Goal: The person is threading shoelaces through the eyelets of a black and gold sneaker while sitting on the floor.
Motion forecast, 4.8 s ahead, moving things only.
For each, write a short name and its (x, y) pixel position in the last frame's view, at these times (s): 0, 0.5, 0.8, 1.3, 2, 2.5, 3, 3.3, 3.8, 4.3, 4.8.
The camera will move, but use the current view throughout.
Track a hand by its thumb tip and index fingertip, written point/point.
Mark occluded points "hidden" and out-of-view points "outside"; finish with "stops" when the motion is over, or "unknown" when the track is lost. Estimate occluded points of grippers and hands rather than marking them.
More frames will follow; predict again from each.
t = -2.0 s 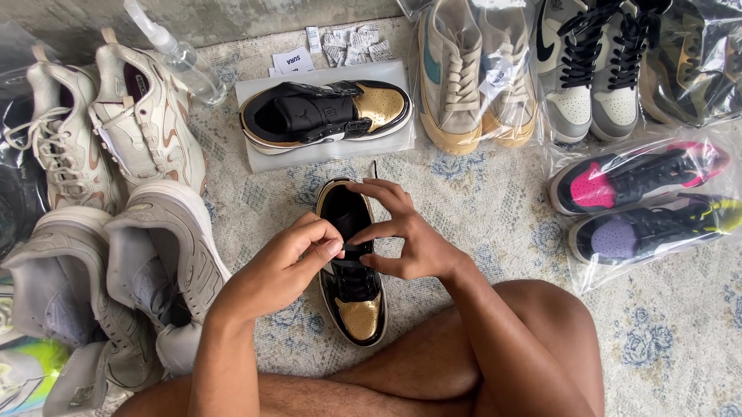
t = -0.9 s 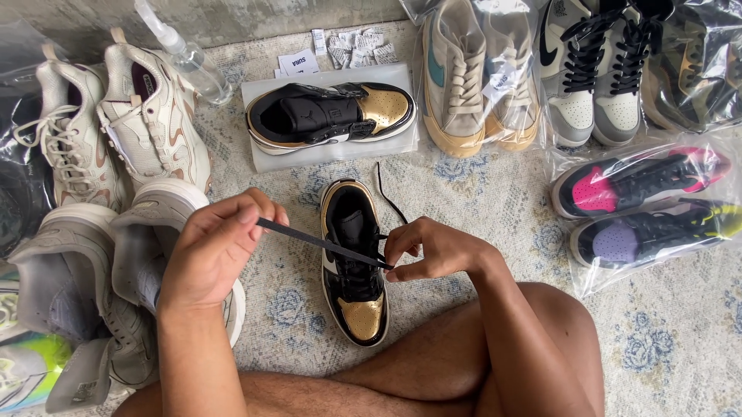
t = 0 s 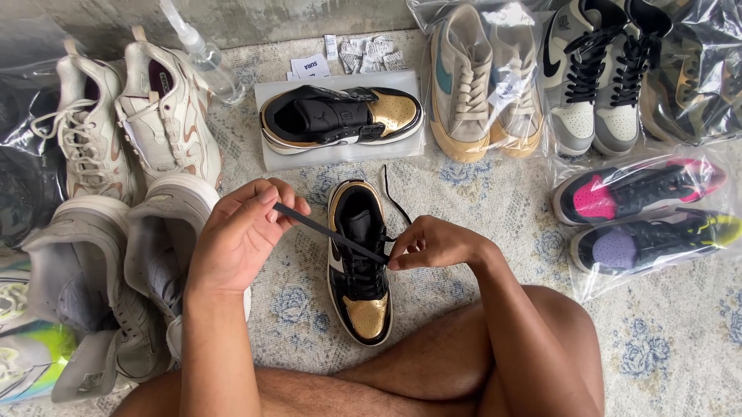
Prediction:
black shoelace: (342, 240) (359, 249) (363, 252) (361, 260) (341, 259) (342, 257) (341, 256) (340, 253) stops
left hand: (267, 193)/(267, 218) (322, 221)/(325, 232) (358, 245)/(357, 243) (349, 256)/(359, 244) (314, 249)/(314, 239) (320, 243)/(318, 237) (324, 247)/(324, 241) (328, 244)/(322, 239) stops
right hand: (395, 267)/(389, 266) (394, 231)/(381, 215) (369, 257)/(362, 250) (358, 261)/(359, 270) (347, 226)/(341, 220) (349, 224)/(344, 220) (351, 223)/(344, 218) (350, 234)/(342, 227) (351, 242)/(343, 231) (351, 244)/(345, 233) (351, 240)/(349, 232)

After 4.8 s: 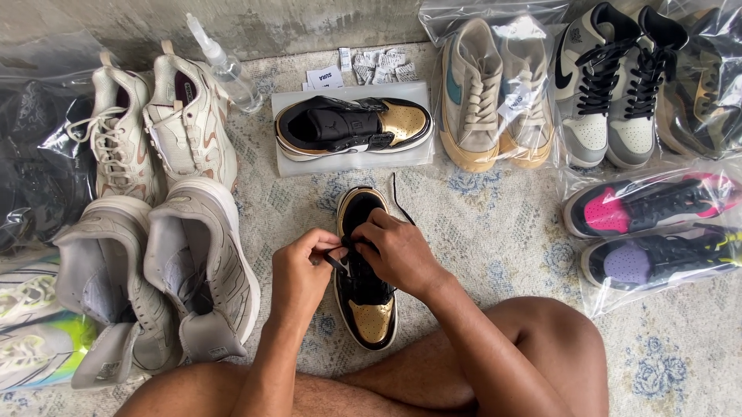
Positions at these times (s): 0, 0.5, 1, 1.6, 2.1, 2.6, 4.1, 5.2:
black shoelace: (354, 257) (358, 256) (359, 257) (372, 246) (386, 239) (383, 238) (367, 247) (363, 249)
left hand: (345, 253)/(337, 244) (349, 250)/(349, 235) (349, 246)/(349, 233) (351, 245)/(350, 234) (390, 261)/(372, 263) (377, 267)/(371, 265) (328, 238)/(329, 236) (323, 245)/(324, 242)
right hand: (362, 248)/(360, 241) (361, 249)/(363, 243) (366, 248)/(365, 243) (406, 219)/(405, 213) (398, 221)/(397, 217) (395, 221)/(397, 218) (398, 204)/(400, 188) (375, 237)/(379, 235)

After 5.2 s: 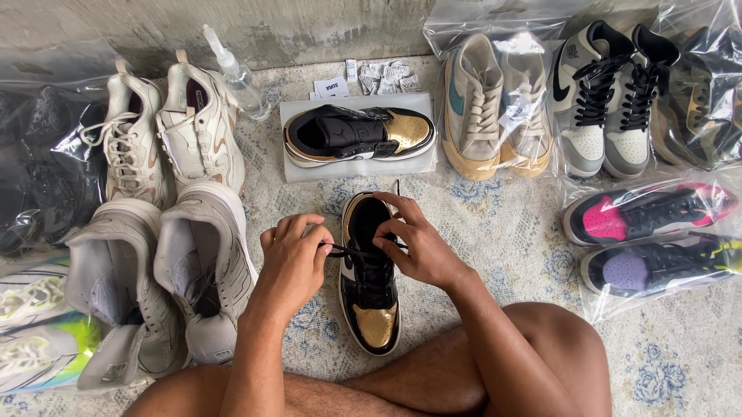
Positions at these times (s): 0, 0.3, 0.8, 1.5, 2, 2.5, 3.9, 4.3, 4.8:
left hand: (327, 250)/(328, 248) (330, 250)/(330, 249) (332, 251)/(332, 249) (335, 251)/(335, 248) (327, 253)/(329, 247) (328, 251)/(329, 250) (323, 252)/(323, 251) (331, 257)/(334, 257) (362, 268)/(352, 273)
right hand: (378, 243)/(381, 241) (380, 240)/(384, 239) (382, 240)/(385, 238) (383, 236)/(386, 234) (386, 238)/(392, 241) (386, 233)/(391, 236) (390, 220)/(393, 227) (396, 210)/(394, 219) (363, 249)/(367, 240)

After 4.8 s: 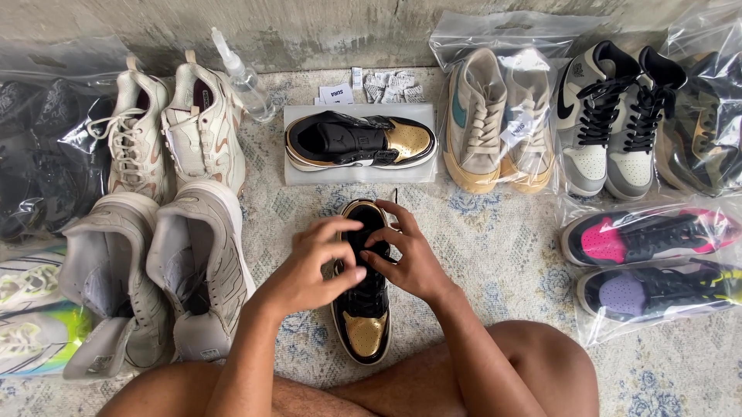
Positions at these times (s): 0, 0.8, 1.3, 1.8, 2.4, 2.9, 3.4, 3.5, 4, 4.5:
black shoelace: (364, 264) (353, 264) (371, 262) (387, 245) (369, 271) stops
left hand: (363, 273)/(352, 277) (332, 249)/(335, 251) (343, 253)/(337, 256) (358, 249)/(358, 218) (361, 268)/(359, 257) (337, 258)/(356, 252) (350, 270)/(356, 252) (351, 268)/(356, 250) (366, 282)/(360, 264) (366, 270)/(360, 266)
right hand: (365, 254)/(370, 245) (360, 248)/(372, 251) (397, 230)/(405, 235) (424, 220)/(434, 221) (377, 272)/(381, 269) (365, 263)/(366, 257) (366, 254)/(372, 253) (368, 255)/(374, 254) (366, 252)/(377, 256) (372, 265)/(375, 263)

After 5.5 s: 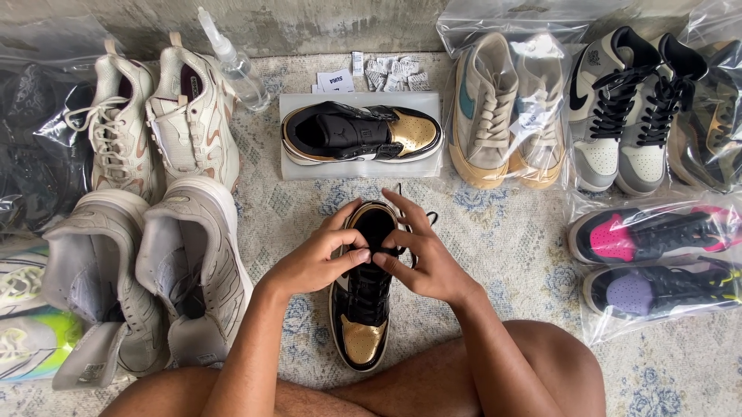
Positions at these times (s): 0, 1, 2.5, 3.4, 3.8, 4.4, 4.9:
black shoelace: (370, 262) (373, 277) (415, 281) (446, 245) (422, 217) (431, 241) (406, 254)
left hand: (369, 254)/(367, 260) (335, 273)/(319, 302) (423, 255)/(376, 176) (437, 227)/(445, 176) (425, 236)/(426, 224) (389, 235)/(387, 213) (376, 253)/(384, 241)
right hand: (378, 260)/(380, 257) (397, 273)/(412, 268) (441, 244)/(460, 194) (473, 201)/(464, 188) (459, 193)/(446, 179) (466, 180)/(448, 169) (414, 240)/(434, 232)

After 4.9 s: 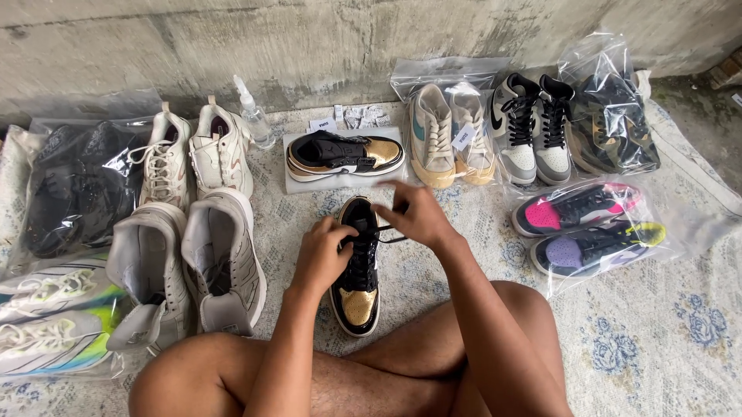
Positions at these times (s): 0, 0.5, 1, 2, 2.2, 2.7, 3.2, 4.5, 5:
black shoelace: (371, 235) (363, 243) (359, 244) (368, 227) (364, 205) (365, 195) (361, 185) (368, 174) (375, 181)
left hand: (350, 246)/(356, 237) (348, 244)/(348, 242) (346, 246)/(343, 246) (367, 225)/(367, 220) (372, 232)/(369, 212) (371, 220)/(369, 205) (363, 162)/(363, 145) (376, 117)/(383, 114) (391, 115)/(396, 114)
right hand: (372, 210)/(386, 207) (372, 245)/(366, 230) (369, 245)/(366, 235) (356, 190)/(345, 190) (375, 173)/(346, 149) (377, 137)/(370, 102) (368, 159)/(370, 141) (363, 204)/(354, 204) (392, 138)/(381, 132)

